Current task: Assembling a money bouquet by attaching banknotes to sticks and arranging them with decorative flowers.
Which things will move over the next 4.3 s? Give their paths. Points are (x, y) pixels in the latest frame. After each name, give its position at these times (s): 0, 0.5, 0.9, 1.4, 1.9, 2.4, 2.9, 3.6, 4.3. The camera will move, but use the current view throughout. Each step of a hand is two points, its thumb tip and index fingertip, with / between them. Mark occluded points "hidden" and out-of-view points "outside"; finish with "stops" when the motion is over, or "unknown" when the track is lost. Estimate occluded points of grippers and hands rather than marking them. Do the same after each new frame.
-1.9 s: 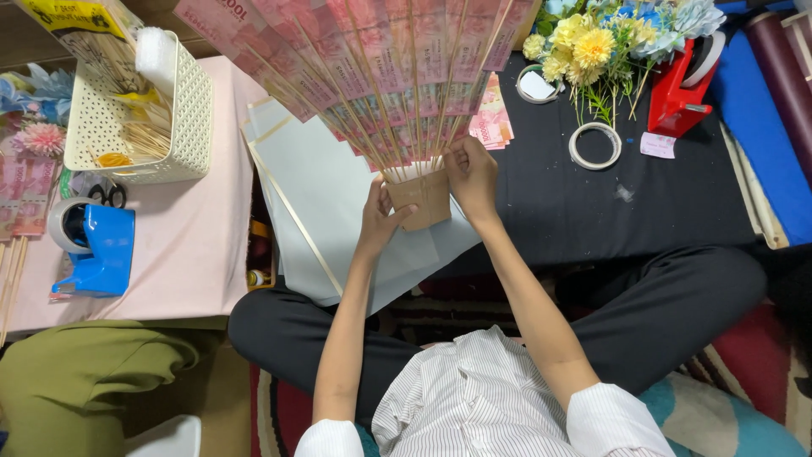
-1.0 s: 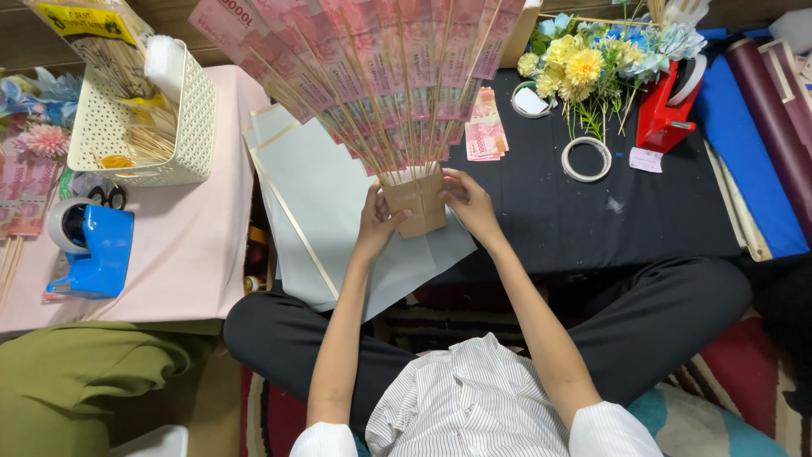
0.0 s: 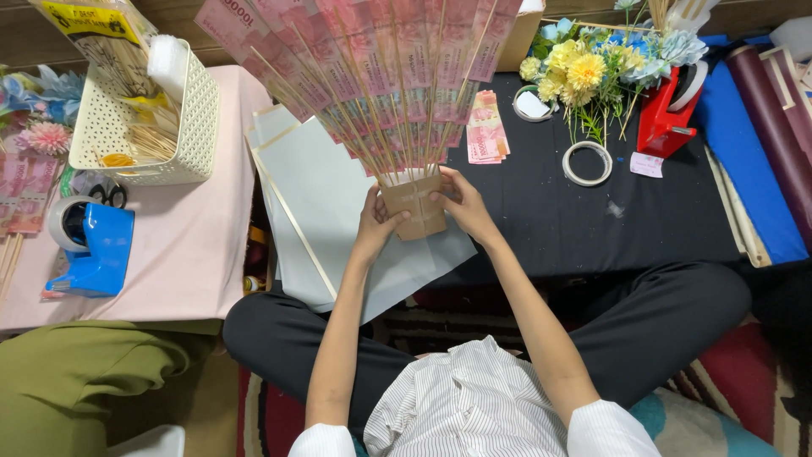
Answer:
right hand: (425, 193)/(433, 168) (425, 197)/(433, 170) (427, 196)/(434, 169) (442, 166)/(446, 164) (427, 163)/(436, 164) (431, 158)/(434, 164) (435, 157)/(436, 162) (446, 159)/(444, 160) (445, 159)/(445, 168)

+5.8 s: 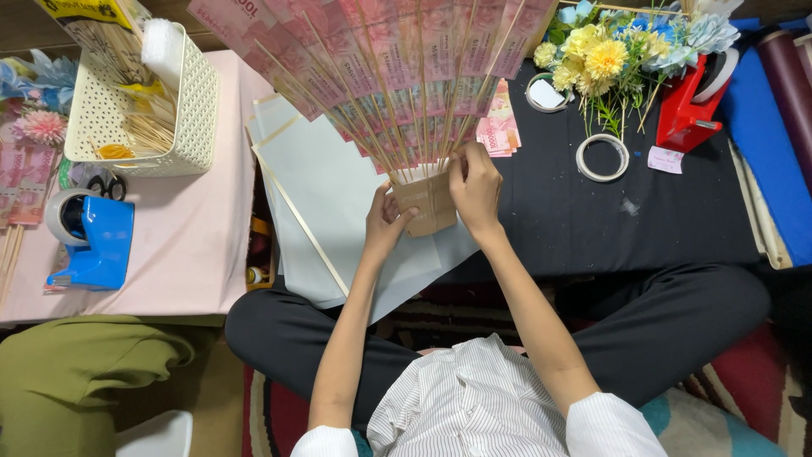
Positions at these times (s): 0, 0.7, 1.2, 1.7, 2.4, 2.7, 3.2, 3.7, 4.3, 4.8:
fan-shaped banknote bouquet with cardboard base: (397, 84) (389, 77) (443, 75) (452, 68) (434, 77) (433, 79) (435, 85) (435, 84) (454, 60) (366, 74)
left hand: (424, 209)/(397, 180) (413, 203)/(391, 174) (441, 189)/(426, 146) (433, 185)/(425, 159) (427, 211)/(413, 180) (427, 212)/(412, 180) (432, 215)/(416, 179) (433, 214)/(415, 179) (435, 210)/(430, 179) (423, 197)/(398, 171)
right hand: (455, 153)/(456, 161) (432, 190)/(439, 161) (453, 193)/(468, 155) (458, 219)/(454, 191) (449, 221)/(457, 187) (451, 221)/(458, 186) (452, 223)/(459, 186) (455, 222)/(460, 185) (442, 212)/(469, 170) (436, 232)/(421, 214)

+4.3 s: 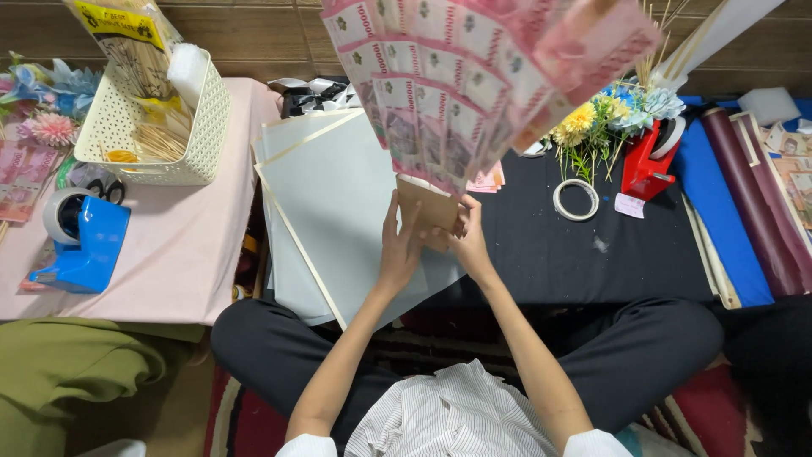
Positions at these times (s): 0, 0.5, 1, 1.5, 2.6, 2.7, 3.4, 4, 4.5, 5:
fan-shaped banknote bouquet with cardboard base: (450, 95) (370, 99) (390, 106) (392, 106) (390, 102) (389, 102) (393, 103) stops
left hand: (424, 229)/(421, 200) (413, 217)/(391, 191) (414, 230)/(400, 199) stops
right hand: (430, 232)/(458, 195) (423, 250)/(410, 232) (435, 175)/(435, 174) (438, 172)/(439, 186) (445, 173)/(445, 173) (458, 169)/(457, 171) (447, 174)/(449, 179) stops

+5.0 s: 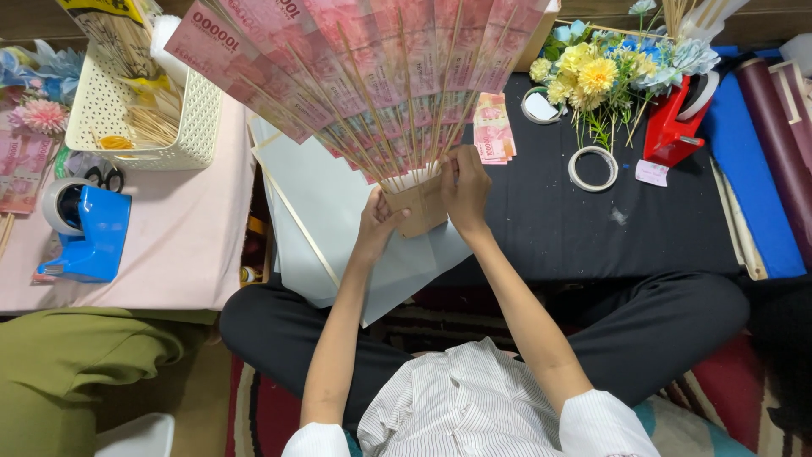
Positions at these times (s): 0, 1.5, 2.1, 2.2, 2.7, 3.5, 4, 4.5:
fan-shaped banknote bouquet with cardboard base: (383, 86) (323, 79) (454, 71) (451, 71) (445, 76) (444, 79) (445, 80) (478, 20)
left hand: (414, 213)/(396, 184) (415, 212)/(383, 186) (429, 223)/(401, 183) (428, 224)/(399, 185) (428, 225)/(407, 192) (427, 225)/(408, 192) (426, 224)/(407, 192) (419, 228)/(415, 209)
right hand: (446, 155)/(447, 165) (410, 212)/(424, 173) (464, 205)/(455, 180) (463, 205)/(453, 179) (450, 206)/(453, 175) (452, 209)/(454, 171) (450, 213)/(451, 168) (473, 156)/(477, 114)

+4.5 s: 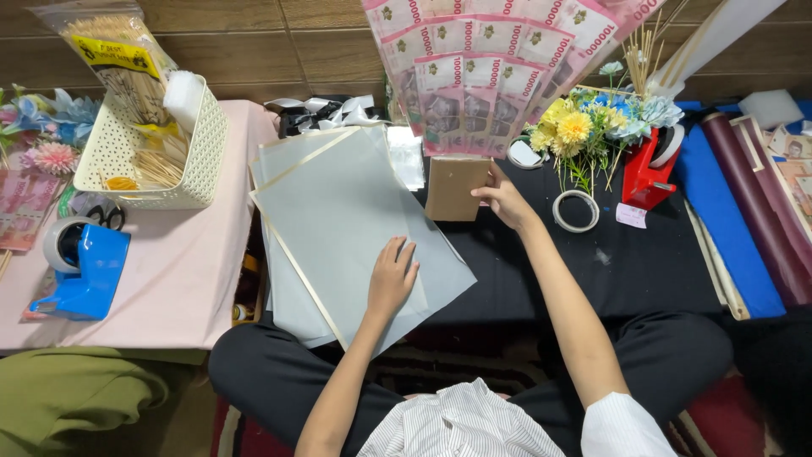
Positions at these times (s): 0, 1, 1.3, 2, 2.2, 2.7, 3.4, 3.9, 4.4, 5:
fan-shaped banknote bouquet with cardboard base: (476, 76) (464, 83) (475, 81) (508, 98) (517, 95) (508, 96) (479, 92) (479, 94) (476, 94) (444, 73)
pale blue hydrangea stem: (634, 124) (634, 124) (634, 124) (634, 124) (634, 124) (634, 124) (666, 119) (678, 122) (638, 154) (559, 151)
left hand: (418, 263)/(414, 245) (424, 267)/(416, 246) (424, 263)/(419, 244) (450, 233)/(440, 209) (456, 229)/(446, 207) (470, 222)/(461, 193) (465, 221)/(450, 189) (465, 223)/(451, 192) (465, 224)/(453, 195) (450, 211)/(433, 181)
right hand: (470, 196)/(474, 158) (471, 197)/(470, 163) (478, 199)/(478, 167) (496, 221)/(498, 186) (503, 216)/(507, 179) (498, 214)/(500, 186) (627, 175)/(632, 177) (642, 174)/(645, 172) (625, 177)/(627, 180) (544, 197)/(545, 195)

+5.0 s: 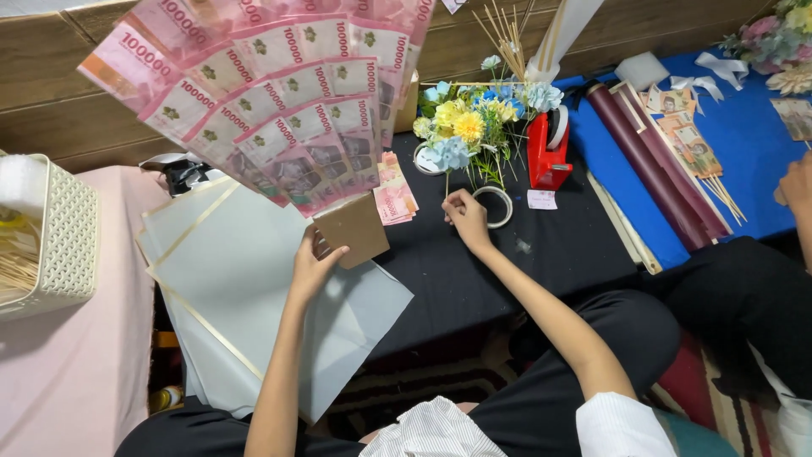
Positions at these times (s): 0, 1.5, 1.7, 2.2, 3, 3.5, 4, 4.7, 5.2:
fan-shaped banknote bouquet with cardboard base: (302, 112) (313, 122) (312, 122) (316, 125) (314, 128) (319, 144) stops
pale blue hydrangea stem: (448, 157) (432, 181) stops
blue rose on a stick: (518, 109) (515, 103) (517, 107) (523, 116) (456, 162) (335, 169) (326, 177) (327, 177) (321, 185)
left hand: (349, 247)/(326, 220) (350, 250)/(329, 226) (351, 249)/(331, 223) (350, 254)/(329, 227) (340, 261)/(321, 230) (339, 272)/(323, 243) stops
right hand: (445, 205)/(446, 204) (517, 150)/(521, 144) (516, 151)/(518, 152) (509, 166)/(509, 165) (426, 203)/(433, 199) (334, 219)/(338, 214) (329, 221)/(335, 224) stops

